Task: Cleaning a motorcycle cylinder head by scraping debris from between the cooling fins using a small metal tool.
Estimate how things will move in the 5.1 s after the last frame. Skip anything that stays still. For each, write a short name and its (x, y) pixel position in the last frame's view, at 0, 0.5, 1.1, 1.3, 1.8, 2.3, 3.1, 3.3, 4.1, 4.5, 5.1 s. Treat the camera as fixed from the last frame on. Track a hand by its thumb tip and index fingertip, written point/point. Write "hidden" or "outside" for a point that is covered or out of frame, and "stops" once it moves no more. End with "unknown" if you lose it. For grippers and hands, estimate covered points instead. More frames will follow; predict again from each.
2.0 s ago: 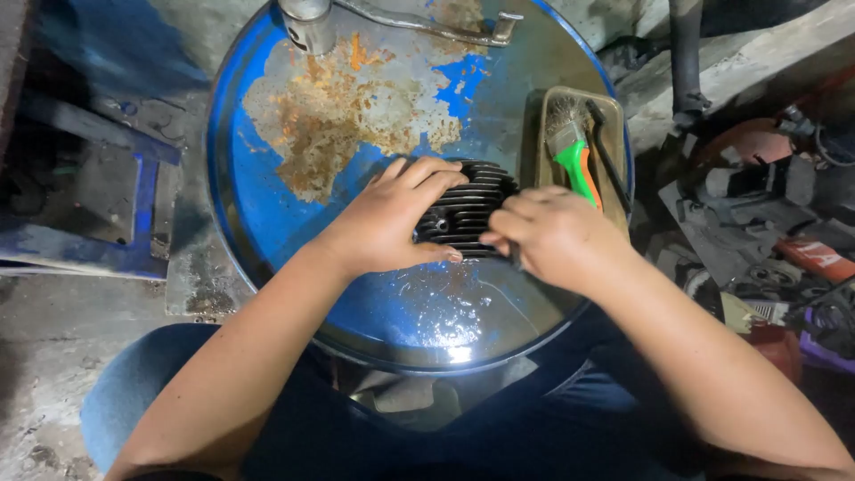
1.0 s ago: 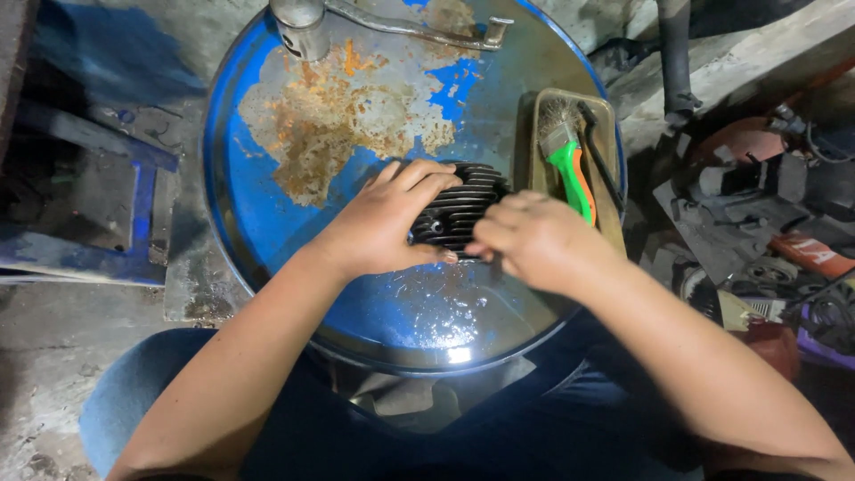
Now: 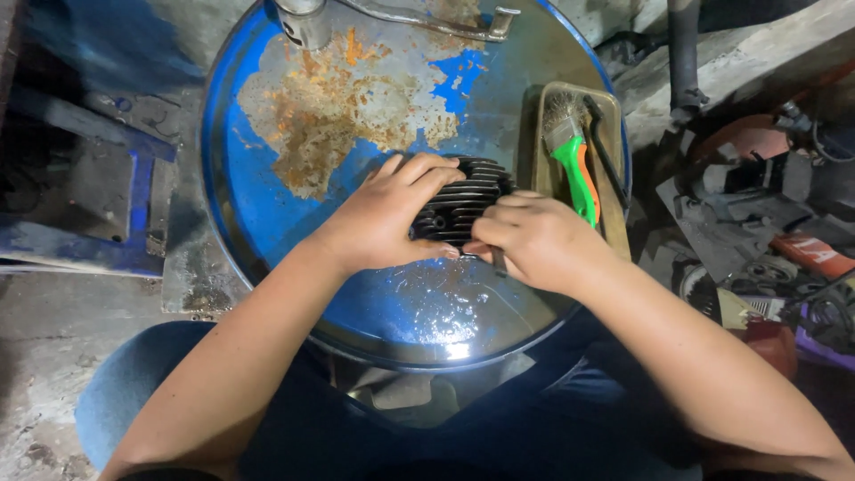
thin black metal scraper blade: (497, 250) (497, 237) (597, 163) (615, 153) (580, 175) (577, 196) (509, 266) (513, 263) (498, 272) (511, 256) (526, 253)
right hand: (471, 249)/(486, 246) (475, 233)/(479, 233) (598, 137)/(604, 157) (613, 136)/(623, 160) (555, 173)/(564, 164) (557, 201)/(557, 196) (483, 269)/(499, 256) (487, 263)/(502, 249) (468, 269)/(492, 255) (484, 258)/(504, 238) (500, 257)/(514, 237)

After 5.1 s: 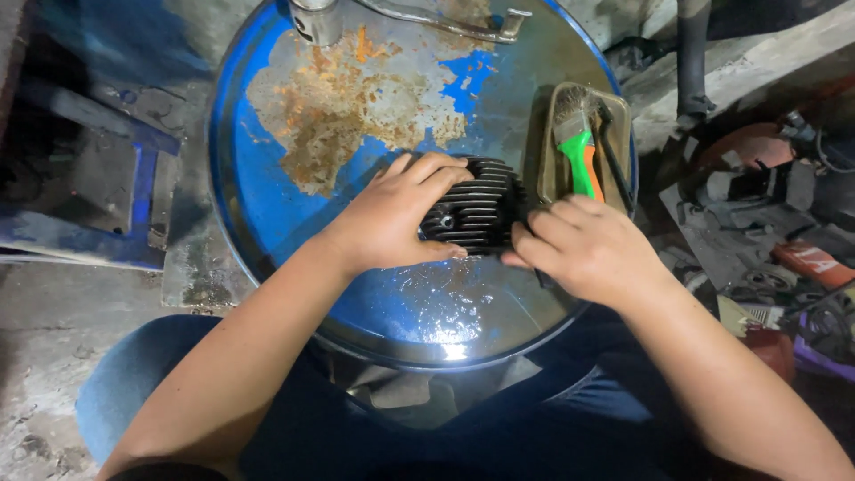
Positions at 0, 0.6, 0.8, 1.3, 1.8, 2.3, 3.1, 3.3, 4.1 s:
thin black metal scraper blade: (533, 254) (541, 256) (540, 261) (542, 247) (536, 264) (539, 248) (540, 263) (542, 255) (584, 202)
right hand: (507, 258)/(521, 238) (519, 264)/(532, 251) (514, 271)/(527, 258) (519, 242)/(526, 231) (512, 267)/(520, 256) (512, 243)/(520, 232) (515, 263)/(521, 251) (514, 253)/(523, 240) (584, 203)/(568, 199)

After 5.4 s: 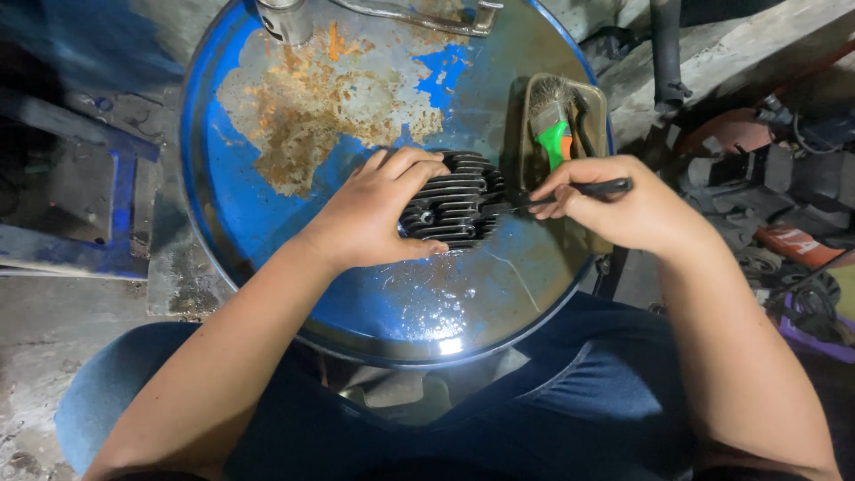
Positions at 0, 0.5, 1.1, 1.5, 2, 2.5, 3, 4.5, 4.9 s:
right hand: (557, 194)/(537, 196) (556, 190)/(535, 193) (558, 189)/(538, 190) (561, 189)/(542, 190) (554, 192)/(531, 193) (550, 202)/(528, 204) (563, 197)/(542, 200) (544, 205)/(533, 202) (546, 209)/(533, 203)

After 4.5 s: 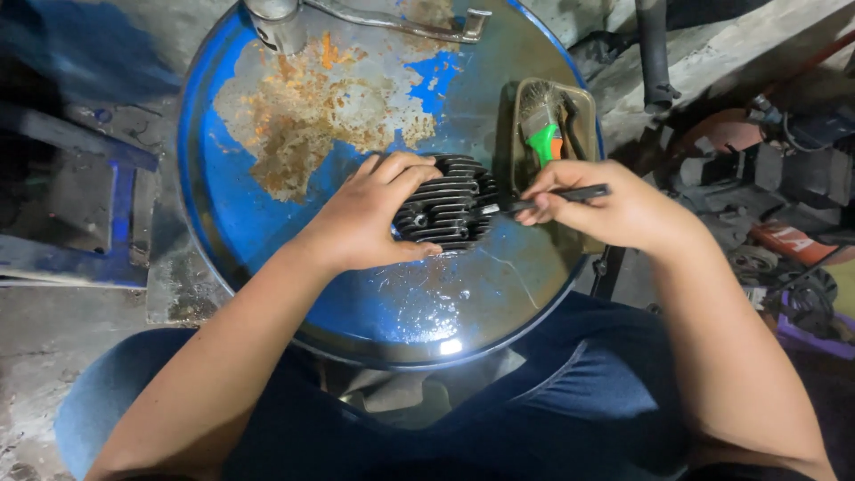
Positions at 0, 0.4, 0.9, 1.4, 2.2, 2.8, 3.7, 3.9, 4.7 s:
thin black metal scraper blade: (538, 202) (538, 201) (548, 197) (535, 197) (545, 194) (535, 199) (535, 196) (555, 188) (546, 192)
right hand: (534, 205)/(524, 203) (536, 209)/(524, 203) (542, 199)/(532, 194) (532, 194)/(522, 193) (541, 192)/(533, 190) (532, 195)/(523, 195) (528, 194)/(520, 194) (547, 186)/(540, 187) (534, 189)/(529, 192)

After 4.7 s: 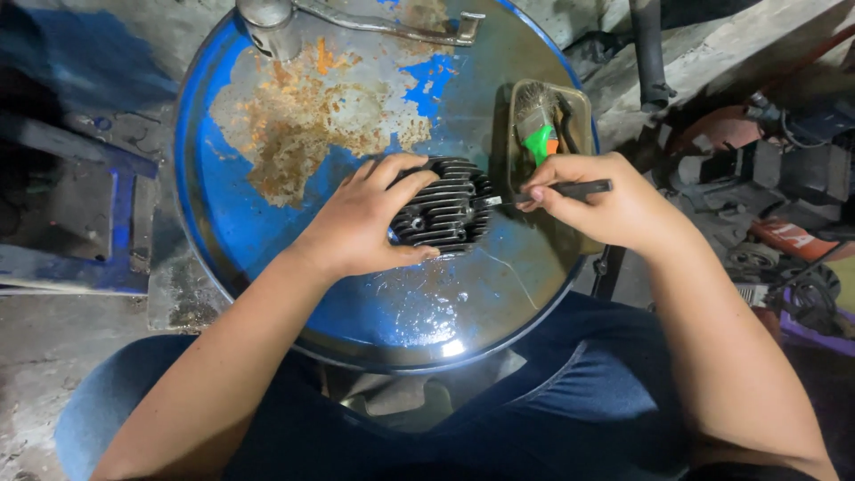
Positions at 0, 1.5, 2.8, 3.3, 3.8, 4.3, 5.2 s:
thin black metal scraper blade: (542, 194) (535, 193) (546, 186) (533, 195) (548, 187) (544, 175) (547, 165)
right hand: (530, 192)/(525, 194) (525, 192)/(518, 195) (535, 181)/(527, 188) (519, 190)/(514, 193) (538, 180)/(532, 187) (537, 162)/(528, 176) (535, 152)/(529, 167)

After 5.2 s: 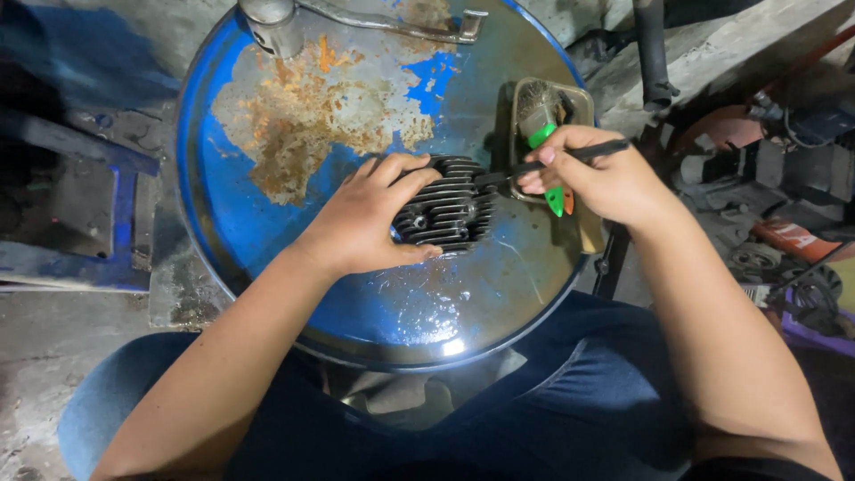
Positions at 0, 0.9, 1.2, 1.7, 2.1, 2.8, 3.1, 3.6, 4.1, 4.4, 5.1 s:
thin black metal scraper blade: (550, 163) (602, 139) (589, 155) (544, 193) (580, 182) (497, 242) (499, 239) (493, 248) (507, 246) (499, 247) (505, 241)
right hand: (538, 150)/(533, 165) (592, 120)/(588, 134) (565, 142)/(568, 151) (517, 183)/(534, 188) (549, 164)/(543, 187) (464, 233)/(470, 214) (471, 227)/(479, 210) (466, 232)/(473, 222) (471, 236)/(481, 223) (468, 234)/(478, 226) (471, 226)/(481, 214)

